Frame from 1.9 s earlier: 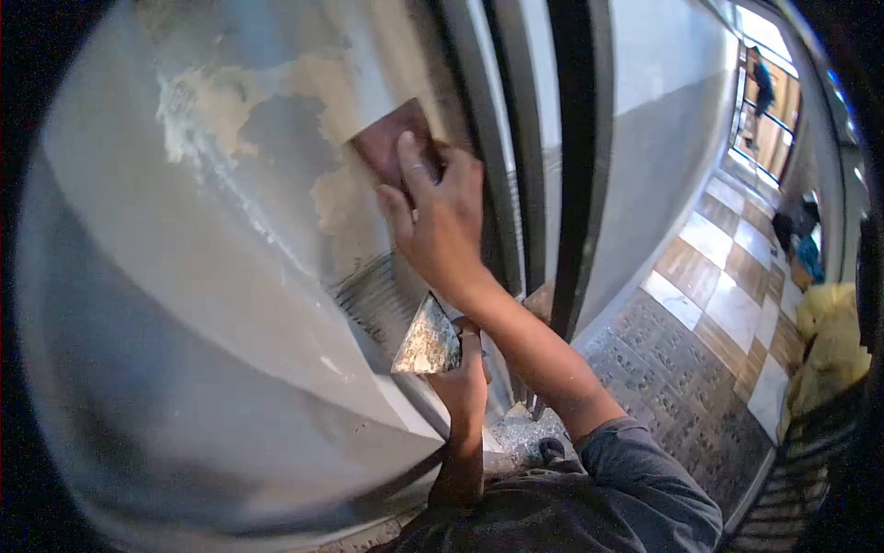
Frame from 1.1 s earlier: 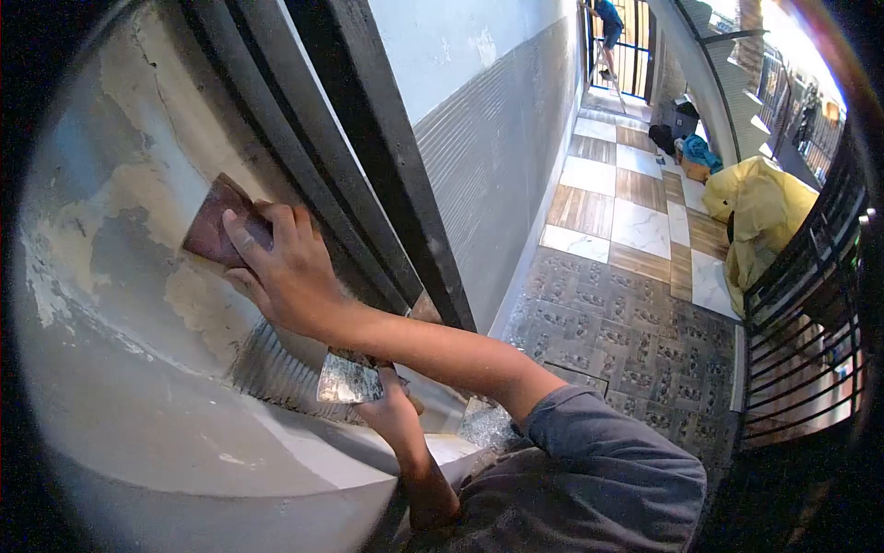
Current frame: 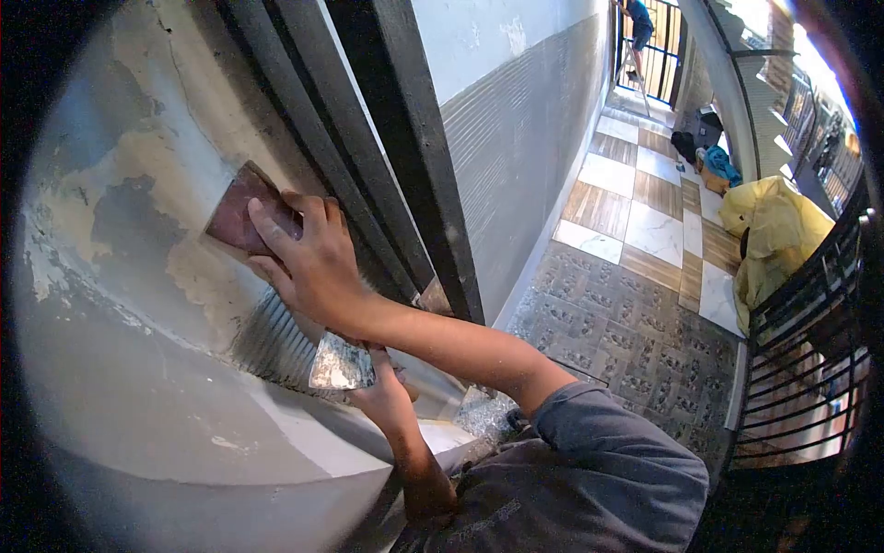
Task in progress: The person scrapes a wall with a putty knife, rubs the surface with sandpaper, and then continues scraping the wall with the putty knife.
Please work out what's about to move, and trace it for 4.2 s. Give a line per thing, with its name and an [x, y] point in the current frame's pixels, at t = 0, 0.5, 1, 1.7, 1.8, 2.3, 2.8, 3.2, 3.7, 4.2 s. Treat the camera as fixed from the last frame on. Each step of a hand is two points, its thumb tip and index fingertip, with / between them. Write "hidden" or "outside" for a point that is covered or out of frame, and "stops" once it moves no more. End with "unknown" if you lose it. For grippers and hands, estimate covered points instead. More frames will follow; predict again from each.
reddish-brown folded sandpaper: [249, 210] [260, 211] [229, 127] [238, 149] [247, 147] [266, 191] [222, 251] [227, 235] [184, 145] [202, 216]
putty knife with wooden handle: [347, 366] [348, 366] [346, 362] [342, 365] [345, 363] [342, 363] [352, 367] [344, 358] [343, 357] [323, 375]
left hand: [374, 346]/[350, 356] [375, 343]/[352, 356] [375, 343]/[367, 339] [367, 349]/[362, 342] [381, 341]/[362, 339] [372, 347]/[349, 352] [362, 344]/[360, 346] [357, 342]/[353, 341] [359, 344]/[354, 337] [348, 361]/[330, 360]
right hand: [260, 265]/[254, 202] [268, 264]/[265, 207] [230, 181]/[243, 118] [244, 206]/[252, 148] [252, 204]/[258, 145] [272, 247]/[280, 187] [263, 284]/[228, 256] [266, 256]/[238, 220] [209, 181]/[193, 138] [234, 239]/[213, 215]

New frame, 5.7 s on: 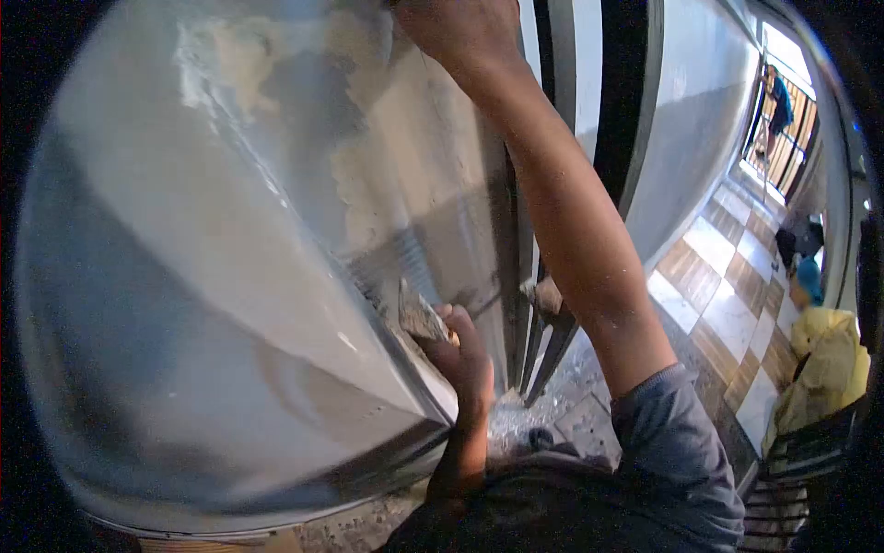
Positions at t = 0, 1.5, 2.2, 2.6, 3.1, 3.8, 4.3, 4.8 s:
reddish-brown folded sandpaper: hidden [474, 286] [655, 251] hidden hidden [522, 277] [520, 287] [528, 281]
putty knife with wooden handle: [425, 318] [455, 361] [447, 340] [454, 324] [430, 331] [451, 329] [474, 328] [503, 312]
left hand: [452, 314]/[427, 307] [487, 348]/[452, 336] [474, 337]/[463, 332] [479, 316]/[468, 313] [457, 326]/[442, 323] [475, 328]/[471, 324] [494, 329]/[491, 328] [531, 319]/[518, 318]
right hand: outside [478, 318]/[479, 267] [631, 265]/[664, 243] [565, 232]/[570, 199] [551, 247]/[549, 218] [564, 263]/[544, 234] [556, 263]/[542, 250] [575, 235]/[554, 247]

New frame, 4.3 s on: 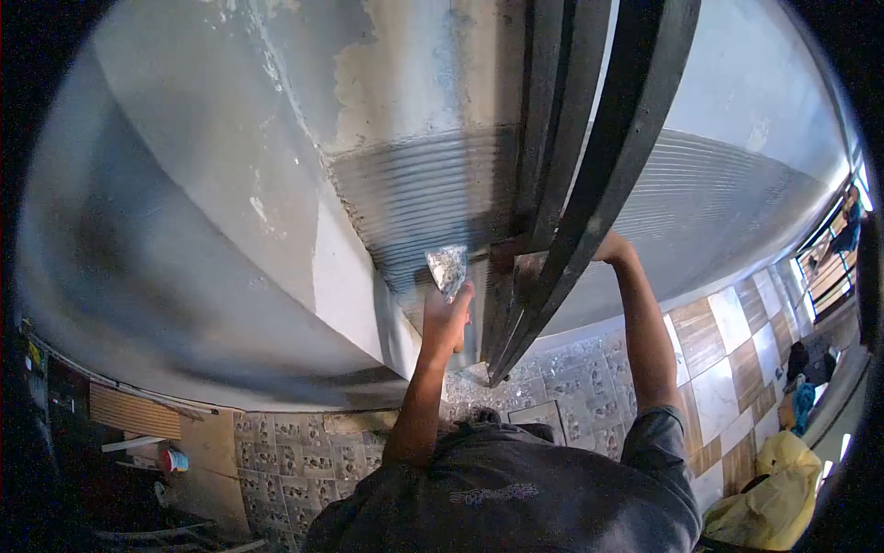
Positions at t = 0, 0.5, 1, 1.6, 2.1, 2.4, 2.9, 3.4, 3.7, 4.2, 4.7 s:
putty knife with wooden handle: [449, 275] [481, 269] [476, 259] [462, 261] [479, 265] [489, 263] [454, 269] [434, 253] [444, 266] [439, 279] [454, 277]
left hand: [468, 283]/[467, 283] [506, 288]/[495, 282] [502, 281]/[496, 272] [489, 266]/[484, 266] [497, 270]/[496, 278] [499, 269]/[499, 276] [476, 271]/[478, 276] [453, 252]/[457, 240] [451, 258]/[468, 255] [440, 273]/[458, 281] [463, 271]/[478, 270]
right hand: [557, 246]/[550, 228] [585, 222]/[563, 229] [585, 226]/[550, 241] [593, 236]/[564, 238] [586, 234]/[549, 251] [575, 243]/[557, 236] [592, 246]/[559, 246] [545, 334]/[541, 330] [478, 322]/[479, 309] [453, 329]/[438, 340] [479, 336]/[447, 349]

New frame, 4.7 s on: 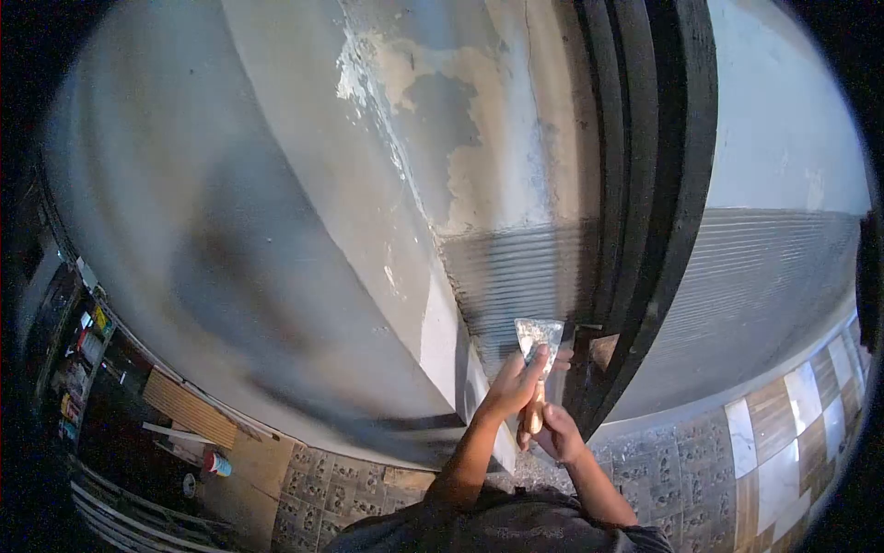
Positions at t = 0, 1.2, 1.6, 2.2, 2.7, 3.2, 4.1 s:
putty knife with wooden handle: [537, 351] [502, 228] [493, 223] [480, 203] [490, 232] [511, 241] [502, 286]
left hand: [545, 346]/[559, 347] [489, 217]/[498, 245] [482, 214]/[499, 246] [477, 200]/[493, 224] [479, 218]/[504, 232] [503, 230]/[523, 247] [490, 269]/[514, 281]
right hand: [552, 405]/[522, 415] [521, 246]/[506, 269] [501, 245]/[492, 270] [493, 230]/[494, 251] [560, 492]/[551, 479] outside outside

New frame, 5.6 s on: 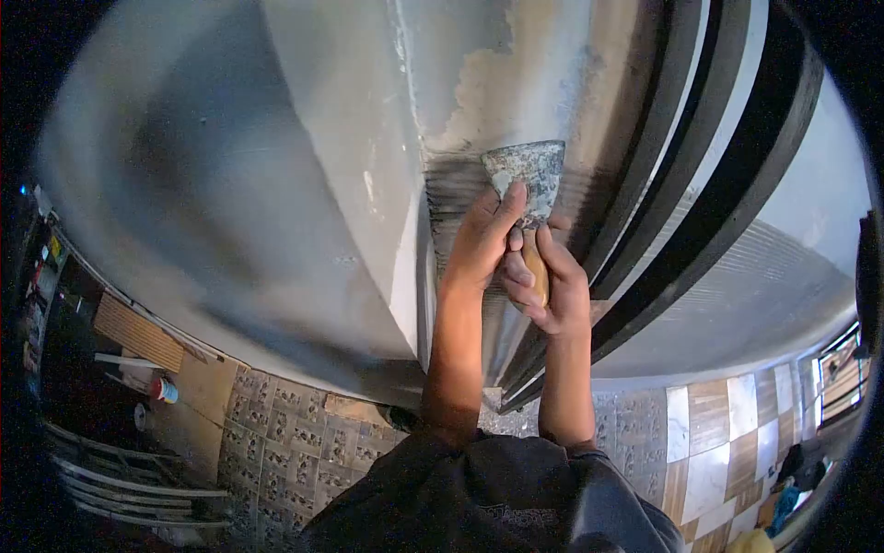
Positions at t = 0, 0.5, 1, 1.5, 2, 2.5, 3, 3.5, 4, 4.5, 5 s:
putty knife with wooden handle: [528, 189] [505, 150] [507, 137] [512, 149] [510, 146] [507, 143] [511, 158] [496, 129] [508, 152] [501, 150] [501, 152]
left hand: [524, 185]/[542, 206] [498, 135]/[505, 168] [494, 117]/[508, 153] [502, 127]/[511, 161] [505, 123]/[512, 149] [497, 129]/[515, 154] [499, 137]/[509, 163] [475, 104]/[510, 140] [492, 133]/[494, 165] [485, 130]/[513, 166] [488, 129]/[507, 172]
right hand: [548, 226]/[517, 244] [534, 188]/[496, 209] [531, 173]/[496, 201] [536, 183]/[498, 209] [544, 178]/[505, 192] [539, 178]/[501, 199] [526, 191]/[488, 206] [515, 164]/[474, 193] [527, 189]/[491, 218] [526, 191]/[489, 218] [521, 189]/[493, 204]

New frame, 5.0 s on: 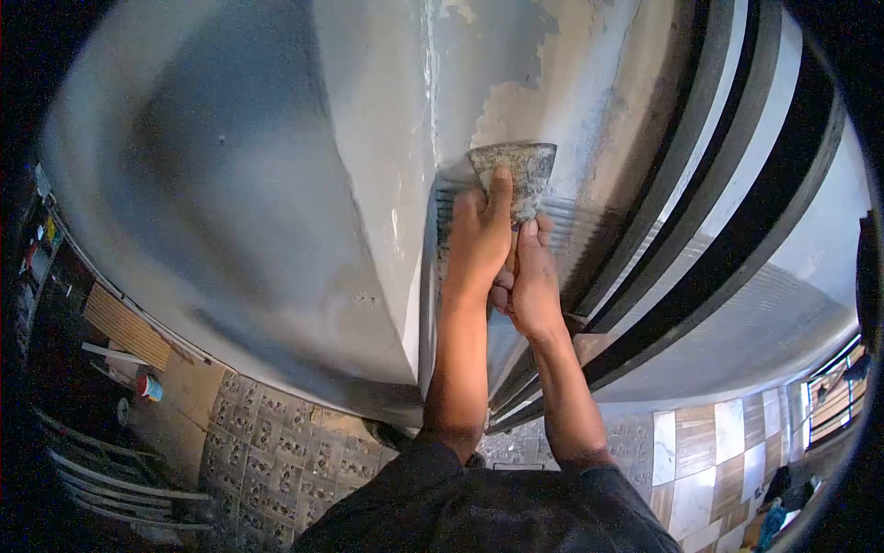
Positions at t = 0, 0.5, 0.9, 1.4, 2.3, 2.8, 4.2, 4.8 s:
putty knife with wooden handle: [514, 184] [512, 161] [510, 179] [521, 181] [524, 170] [492, 390] [502, 383] [518, 290]
left hand: [506, 162]/[519, 204] [513, 139]/[520, 185] [503, 167]/[516, 204] [514, 155]/[512, 195] [518, 151]/[523, 188] [496, 403]/[498, 398] [519, 411]/[537, 379] [527, 293]/[543, 275]
right hand: [531, 220]/[501, 234] [530, 204]/[498, 227] [521, 225]/[503, 231] [533, 225]/[505, 222] [539, 212]/[509, 218] [508, 399]/[499, 414] [501, 428]/[481, 441] [524, 341]/[500, 354]

